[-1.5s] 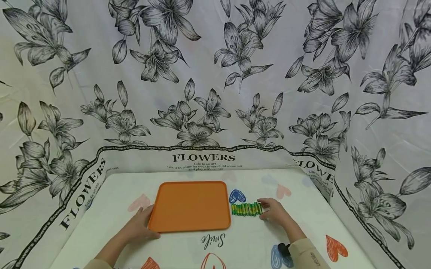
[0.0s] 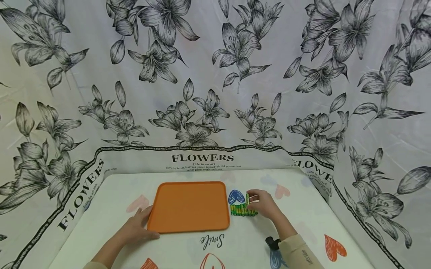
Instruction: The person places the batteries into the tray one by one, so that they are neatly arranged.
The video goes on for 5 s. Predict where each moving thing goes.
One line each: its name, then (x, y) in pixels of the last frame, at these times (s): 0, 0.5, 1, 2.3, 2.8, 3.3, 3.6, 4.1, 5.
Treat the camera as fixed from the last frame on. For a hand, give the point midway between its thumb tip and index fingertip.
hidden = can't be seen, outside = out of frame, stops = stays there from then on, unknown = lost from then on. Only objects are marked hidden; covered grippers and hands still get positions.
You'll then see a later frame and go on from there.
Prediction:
green battery: (248, 199) (234, 198) (224, 197) (190, 196) (179, 198) (173, 208) stops
right hand: (242, 201) (229, 200) (217, 199) (183, 200) (172, 202) (165, 211) (165, 213) (166, 205) (190, 193)

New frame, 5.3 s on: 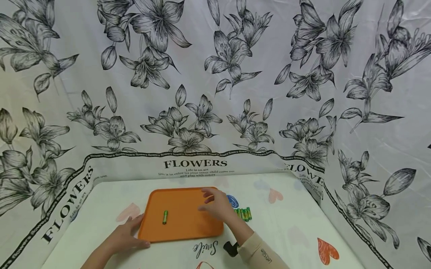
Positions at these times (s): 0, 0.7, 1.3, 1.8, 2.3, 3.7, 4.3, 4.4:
green battery: (249, 214) (249, 214) (249, 214) (249, 214) (250, 214) (241, 204) (221, 204) (219, 204)
right hand: (194, 201) (215, 201) (233, 206) (245, 213) (244, 217) (235, 207) (216, 207) (213, 207)

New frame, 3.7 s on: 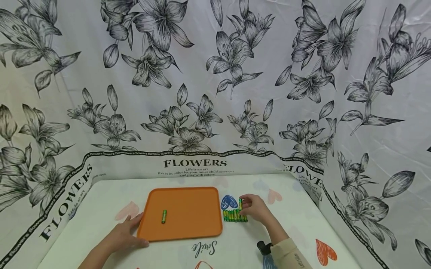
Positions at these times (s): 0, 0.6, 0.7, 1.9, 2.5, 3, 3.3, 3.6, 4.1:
green battery: (240, 204) (221, 204) (218, 204) (194, 207) (179, 208) (170, 214) (168, 215) stops
right hand: (235, 207) (216, 206) (212, 206) (187, 210) (172, 212) (162, 218) (160, 220) (160, 220) (163, 215)

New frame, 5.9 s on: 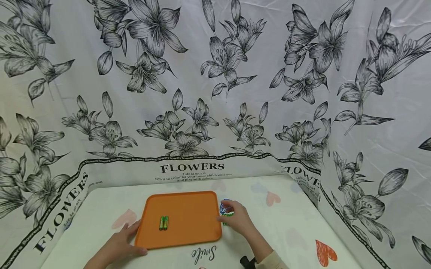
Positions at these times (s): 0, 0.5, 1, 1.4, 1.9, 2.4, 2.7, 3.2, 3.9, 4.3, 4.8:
green battery: (244, 218) (244, 218) (244, 218) (246, 219) (243, 211) (230, 206) (221, 206) (205, 208) (183, 212) (174, 218) (171, 221)
right hand: (214, 212) (235, 214) (240, 221) (242, 222) (239, 215) (224, 209) (215, 209) (199, 211) (177, 217) (167, 222) (164, 224)

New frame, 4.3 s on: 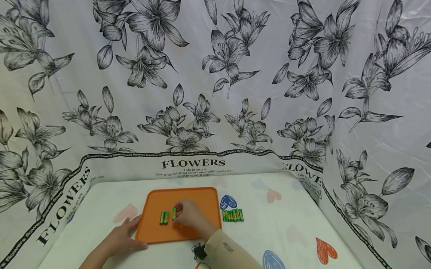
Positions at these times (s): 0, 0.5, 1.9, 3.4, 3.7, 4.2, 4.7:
right hand: (167, 218) (164, 220) (177, 209) (232, 211) (236, 216) (238, 219) (236, 212)

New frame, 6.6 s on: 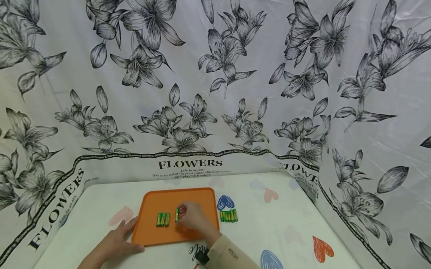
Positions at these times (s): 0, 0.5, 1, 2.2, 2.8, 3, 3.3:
right hand: (170, 219) (164, 223) (163, 220) (206, 204) (227, 212) (229, 216) (230, 218)

